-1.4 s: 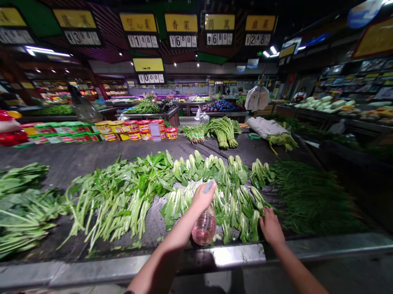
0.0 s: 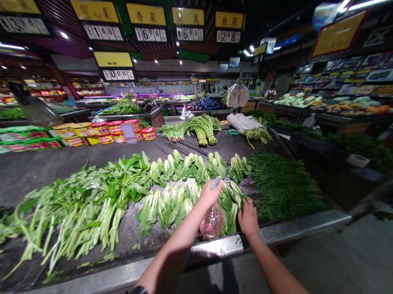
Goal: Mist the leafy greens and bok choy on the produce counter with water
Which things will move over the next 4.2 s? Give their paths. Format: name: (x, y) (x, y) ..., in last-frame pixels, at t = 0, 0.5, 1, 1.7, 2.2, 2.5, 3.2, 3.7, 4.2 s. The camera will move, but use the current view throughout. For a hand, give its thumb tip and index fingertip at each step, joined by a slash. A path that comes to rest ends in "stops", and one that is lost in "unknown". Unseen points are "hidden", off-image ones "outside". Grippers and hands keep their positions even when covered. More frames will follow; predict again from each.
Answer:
clear pink spray bottle with gray nozzle: (212, 215) (212, 216) (201, 231) (187, 251) (187, 268) (184, 265) (178, 274) (175, 266) (179, 250)
left hand: (223, 180)/(224, 190) (225, 182)/(224, 191) (217, 192)/(217, 202) (207, 209)/(205, 220) (213, 226)/(208, 239) (208, 225)/(207, 237) (204, 228)/(200, 243) (196, 219)/(194, 232) (192, 209)/(194, 217)

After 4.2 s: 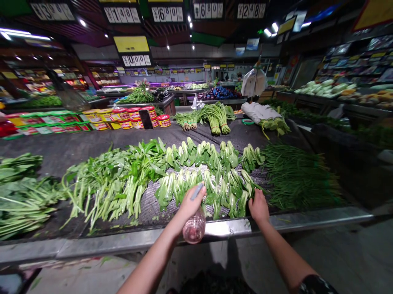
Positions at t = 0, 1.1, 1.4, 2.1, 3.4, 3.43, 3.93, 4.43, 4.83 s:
clear pink spray bottle with gray nozzle: (195, 220) (200, 209) (199, 203) (192, 197) (173, 203) (172, 203) (162, 211) (173, 189) (183, 179)
left hand: (206, 188)/(207, 195) (215, 173)/(212, 184) (211, 171)/(209, 180) (201, 167)/(200, 175) (177, 171)/(178, 179) (176, 172)/(177, 180) (167, 177)/(169, 186) (173, 166)/(175, 167) (180, 198)/(181, 174)
right hand: (253, 199)/(255, 189) (252, 199)/(253, 191) (252, 199)/(253, 190) (252, 199)/(253, 190) (248, 198)/(246, 189) (247, 197)/(245, 188) (217, 195)/(215, 183) (167, 204)/(176, 180) (181, 186)/(189, 174)

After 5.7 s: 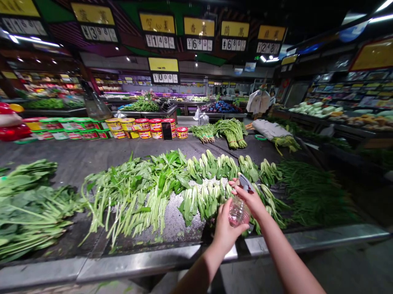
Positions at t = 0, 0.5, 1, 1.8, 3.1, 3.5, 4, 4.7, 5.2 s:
clear pink spray bottle with gray nozzle: (239, 206) (248, 215) (243, 224) (233, 228) (234, 229) (231, 233) (236, 255) (253, 243) (268, 231)
left hand: (248, 228)/(232, 199) (224, 213)/(219, 197) (198, 219)/(197, 209) (197, 223)/(195, 211) (196, 223)/(196, 212) stops
right hand: (236, 187)/(234, 179) (237, 188)/(237, 180) (232, 194)/(231, 196) (221, 199)/(219, 197) (230, 195)/(230, 191) (231, 199)/(233, 192) (236, 217)/(238, 213) (251, 205)/(252, 204) (266, 193)/(264, 195)

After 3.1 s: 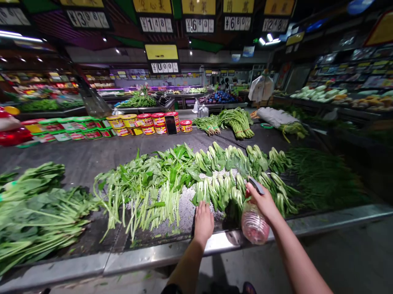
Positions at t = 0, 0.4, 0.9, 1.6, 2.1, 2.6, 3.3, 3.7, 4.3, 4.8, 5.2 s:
clear pink spray bottle with gray nozzle: (255, 217) (252, 221) (258, 241) (275, 229) (290, 217) (308, 241) (320, 265) (331, 273) (321, 271) (312, 280) (309, 277)
right hand: (247, 184)/(245, 180) (250, 188)/(249, 181) (255, 205)/(256, 201) (272, 193)/(270, 192) (286, 180)/(282, 182) (307, 202)/(300, 200) (312, 219)/(306, 223) (322, 225)/(317, 233) (312, 226)/(304, 225) (294, 228)/(291, 235) (286, 227)/(283, 230)

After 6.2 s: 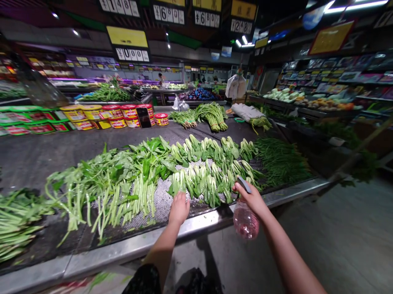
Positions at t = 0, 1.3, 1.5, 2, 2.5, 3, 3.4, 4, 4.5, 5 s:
clear pink spray bottle with gray nozzle: (246, 214) (244, 188) (243, 189) (233, 191) (232, 190) (219, 194) (209, 193) (198, 199) (189, 192) (196, 196)
left hand: (188, 199)/(187, 193) (187, 199)/(186, 193) (187, 200)/(186, 193) (187, 200)/(186, 194) (187, 201)/(186, 194) (187, 201)/(186, 195) (174, 205)/(177, 200) (165, 210)/(167, 212) stops
right hand: (236, 184)/(234, 185) (235, 161)/(233, 161) (233, 163)/(231, 163) (223, 163)/(221, 163) (221, 163)/(219, 163) (207, 164)/(206, 168) (198, 165)/(196, 164) (183, 170)/(186, 176) (178, 162)/(179, 166) (184, 169)/(185, 172)

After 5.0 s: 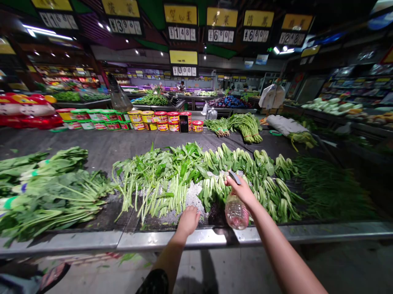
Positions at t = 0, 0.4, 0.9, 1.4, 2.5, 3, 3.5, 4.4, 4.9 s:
clear pink spray bottle with gray nozzle: (236, 206) (238, 227) (244, 243) (258, 238) (270, 235) (275, 233) (277, 222) (270, 194) (264, 196)
right hand: (227, 177)/(225, 180) (227, 193)/(226, 197) (229, 206)/(229, 214) (248, 203)/(245, 206) unknown

